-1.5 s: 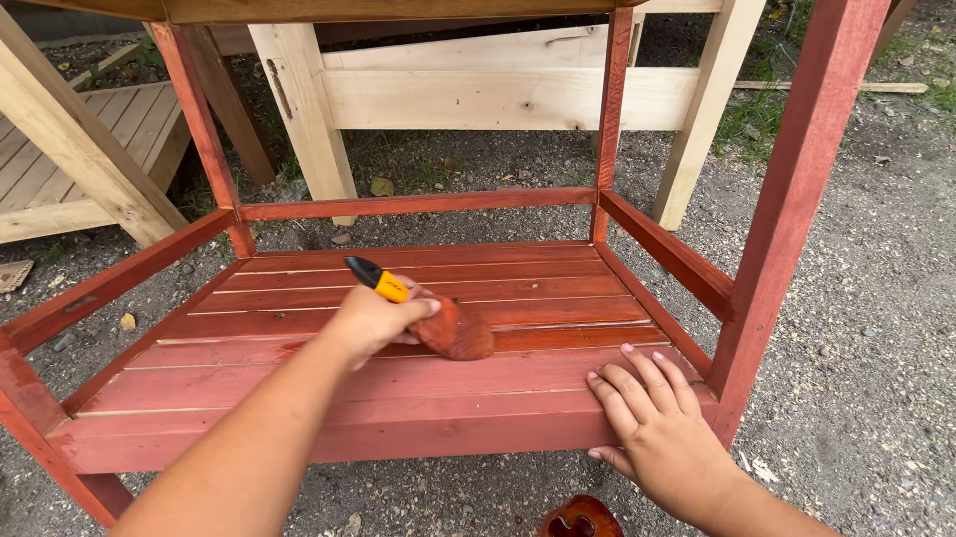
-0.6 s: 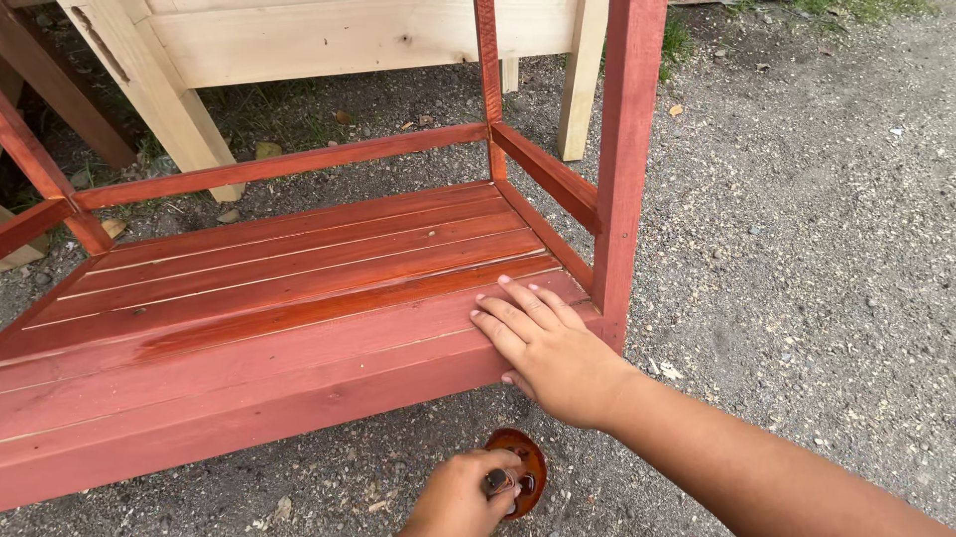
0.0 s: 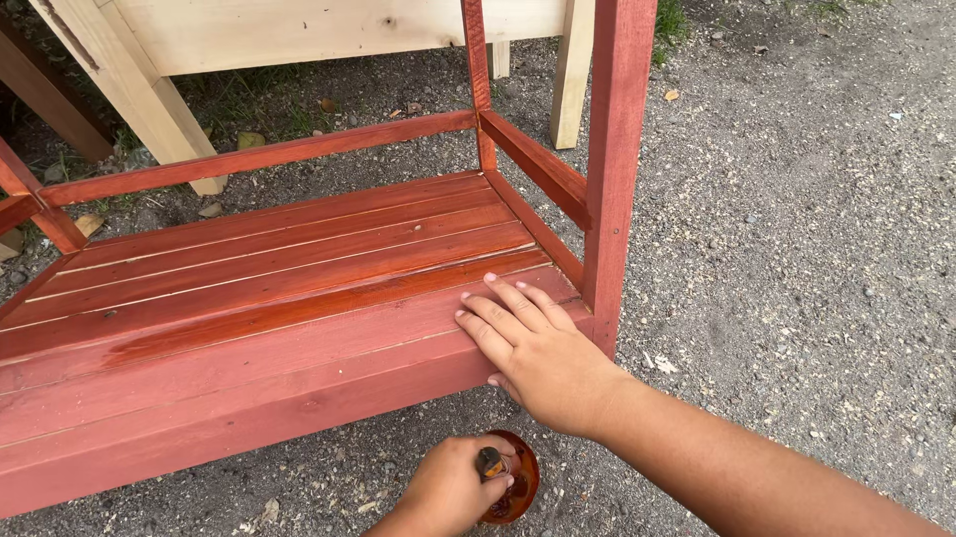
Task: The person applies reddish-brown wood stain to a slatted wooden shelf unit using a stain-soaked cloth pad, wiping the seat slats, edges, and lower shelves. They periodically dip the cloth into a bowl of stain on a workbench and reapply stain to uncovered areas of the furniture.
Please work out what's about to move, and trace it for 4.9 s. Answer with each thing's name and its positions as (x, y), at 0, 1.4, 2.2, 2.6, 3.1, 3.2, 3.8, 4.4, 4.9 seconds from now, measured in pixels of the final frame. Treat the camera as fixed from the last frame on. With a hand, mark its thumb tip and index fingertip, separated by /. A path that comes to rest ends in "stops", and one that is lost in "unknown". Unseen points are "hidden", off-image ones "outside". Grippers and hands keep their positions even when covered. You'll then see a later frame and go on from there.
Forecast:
cloth-wrapped brush with yellow and black handle: (494, 467) (233, 321) (219, 296) (114, 304) outside (102, 303) (28, 335) (250, 247) (266, 277)
left hand: (508, 482)/(510, 454) (230, 300)/(229, 301) (210, 327)/(196, 318) (127, 337)/(95, 330) (4, 362)/outside (118, 330)/(100, 323) (15, 351)/(19, 350) (263, 229)/(248, 230) (279, 268)/(265, 268)
right hand: (498, 381)/(462, 314) (512, 388)/(475, 314) (513, 386)/(487, 316) (508, 392)/(485, 310) (461, 401)/(440, 321) (459, 400)/(439, 320) (446, 400)/(429, 322) (483, 385)/(470, 318) (505, 392)/(512, 333)

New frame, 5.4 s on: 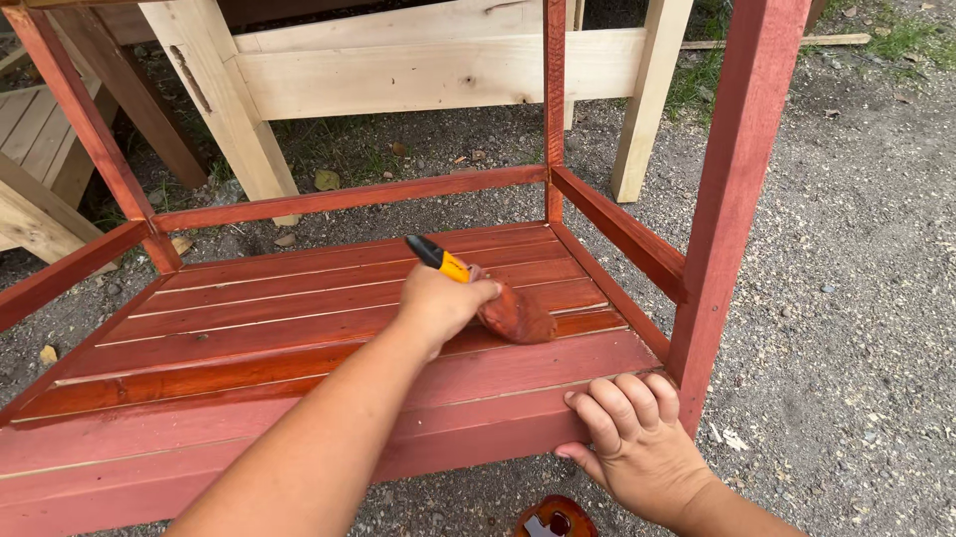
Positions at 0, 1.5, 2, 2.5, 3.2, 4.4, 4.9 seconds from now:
cloth-wrapped brush with yellow and black handle: (481, 289) (451, 402) outside outside (396, 498) (572, 306) (584, 302)
left hand: (499, 286)/(480, 283) (475, 408)/(496, 370) outside/(570, 534) outside (389, 470)/(415, 468) (579, 289)/(563, 286) (600, 285)/(579, 286)
right hand: (560, 452)/(573, 392) (625, 486)/(602, 419) (628, 482)/(601, 423) (620, 480)/(600, 422) (621, 481)/(604, 416) (631, 486)/(605, 429) (632, 483)/(605, 429)

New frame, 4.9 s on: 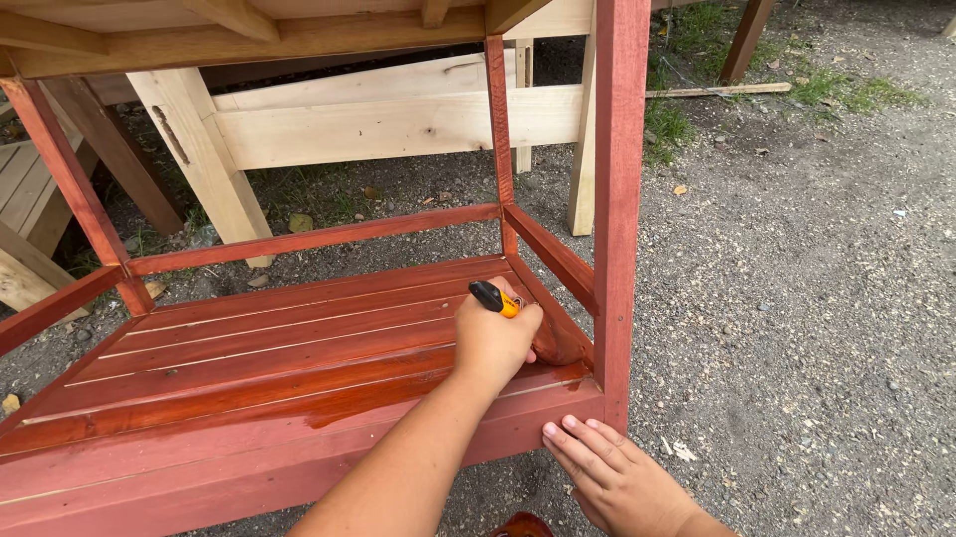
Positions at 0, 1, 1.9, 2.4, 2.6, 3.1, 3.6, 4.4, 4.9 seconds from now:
cloth-wrapped brush with yellow and black handle: (526, 322) (128, 414) (119, 412) (504, 326) (342, 350) outside (279, 392) outside (94, 397)
left hand: (539, 307)/(521, 309) (150, 397)/(135, 404) (151, 387)/(140, 397) (507, 313)/(491, 319) (352, 337)/(337, 341) (34, 408)/(6, 398) (273, 408)/(294, 395) (10, 450)/outside (116, 386)/(104, 388)
right hand: (580, 490)/(552, 440) (558, 497)/(548, 435) (558, 499)/(546, 437) (561, 497)/(551, 433) (553, 498)/(546, 431) (490, 491)/(493, 412) (492, 486)/(500, 411) (480, 490)/(485, 414) (478, 491)/(482, 417)

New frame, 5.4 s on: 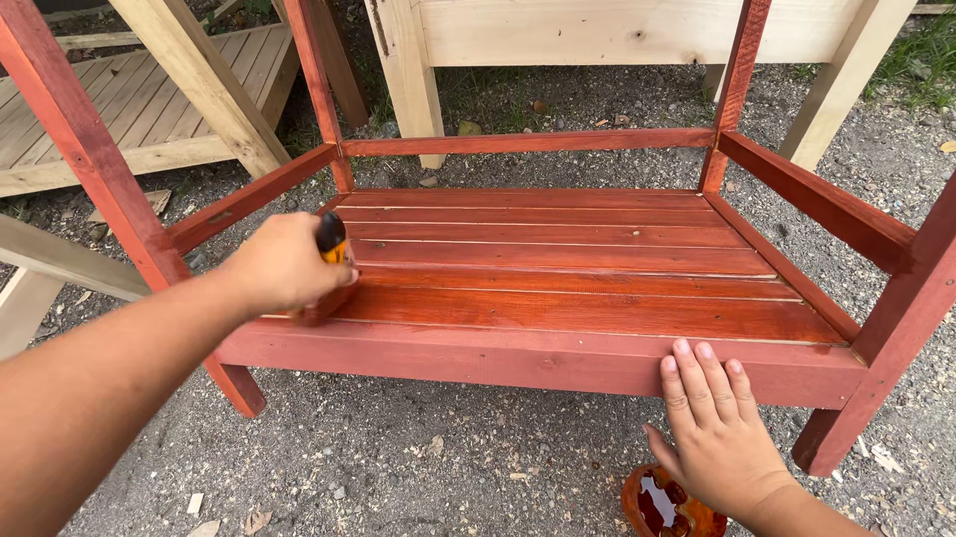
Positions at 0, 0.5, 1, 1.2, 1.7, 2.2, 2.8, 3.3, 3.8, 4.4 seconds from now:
cloth-wrapped brush with yellow and black handle: (332, 268) (280, 237) (626, 259) (629, 263) (398, 271) (761, 270) (667, 518) (671, 521) (539, 441) (517, 303)
left hand: (341, 272)/(333, 263) (275, 264)/(286, 254) (645, 268)/(629, 266) (655, 249)/(639, 250) (411, 261)/(408, 269) (797, 248)/(766, 246) outside/(695, 510) (685, 533)/(682, 514) (541, 444)/(544, 426) (528, 287)/(528, 290)
right hand: (648, 432)/(672, 359) (647, 433)/(668, 357) (686, 452)/(675, 384) (713, 462)/(693, 395) (846, 496)/(797, 408) (844, 488)/(805, 404) (837, 485)/(811, 412) (829, 484)/(809, 417) (831, 489)/(812, 444) (817, 500)/(803, 465)

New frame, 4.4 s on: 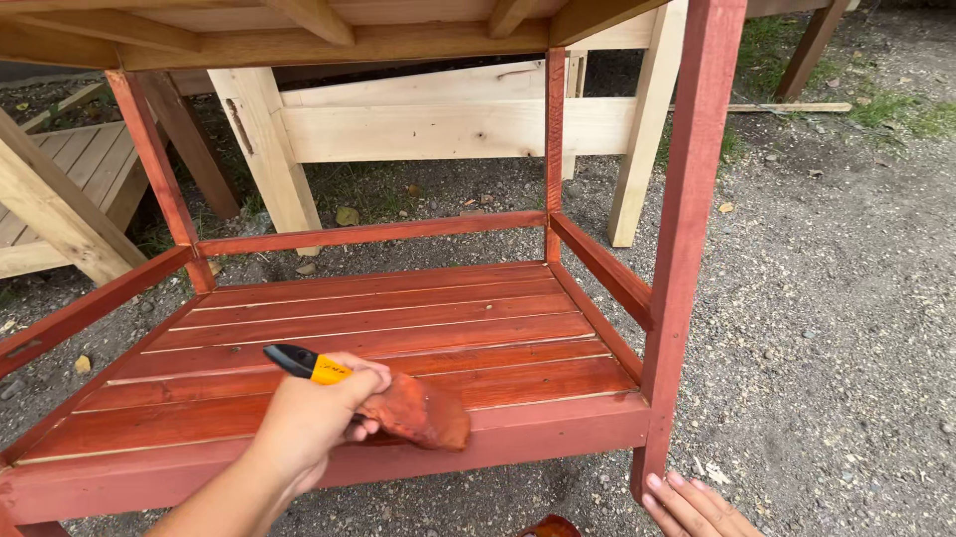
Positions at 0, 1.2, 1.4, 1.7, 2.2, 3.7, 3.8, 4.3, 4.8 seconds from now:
cloth-wrapped brush with yellow and black handle: (370, 392) (131, 405) (52, 381) (358, 403) outside (468, 370) (391, 387) (392, 381) (471, 336)
left hand: (380, 376)/(381, 377) (141, 391)/(121, 395) (70, 393)/(57, 379) (362, 413)/(375, 406) outside (471, 350)/(466, 354) (399, 372)/(395, 370) (399, 366)/(398, 367) (494, 325)/(481, 324)
right hand: (660, 525)/(645, 495) (600, 483)/(594, 433) (571, 502)/(557, 446) (543, 510)/(526, 459) (565, 499)/(548, 462) (545, 485)/(529, 457) (561, 495)/(548, 462) outside/(625, 483) outside/(629, 484)

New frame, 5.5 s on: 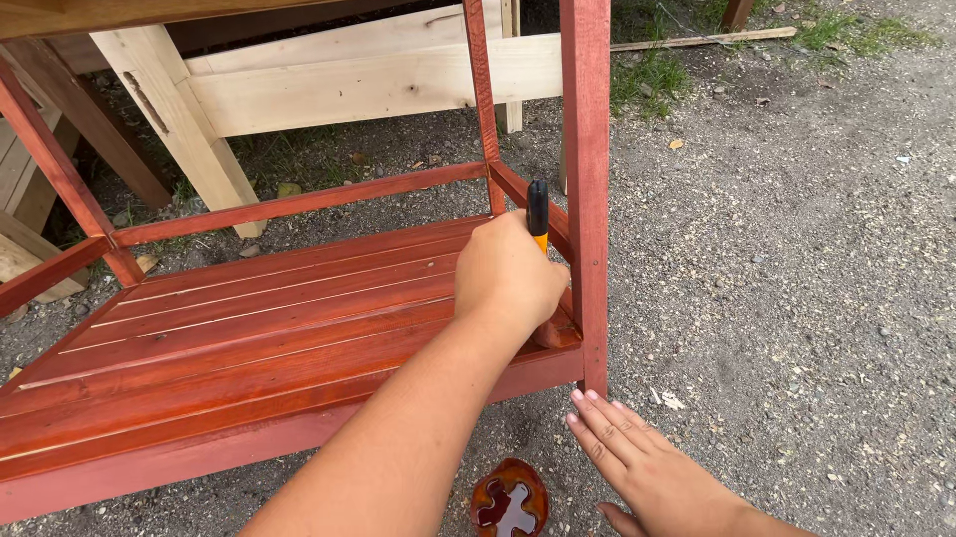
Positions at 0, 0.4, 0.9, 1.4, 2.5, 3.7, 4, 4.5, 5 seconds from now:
cloth-wrapped brush with yellow and black handle: (541, 261) (538, 263) (292, 332) (389, 329) (520, 516) (539, 439) (332, 493) (101, 525) outside
left hand: (559, 279)/(542, 252) (552, 263)/(527, 256) (316, 335)/(286, 329) (388, 337)/(383, 326) outside/(527, 514) (551, 447)/(549, 416) (356, 501)/(339, 468) (133, 516)/(102, 502) (14, 528)/outside
right hand: (601, 507)/(572, 418) (599, 505)/(565, 414) (590, 502)/(547, 411) (587, 509)/(543, 411) (608, 504)/(571, 409) (629, 525)/(589, 423) (585, 520)/(532, 436) (572, 504)/(528, 444) (529, 445)/(516, 418)

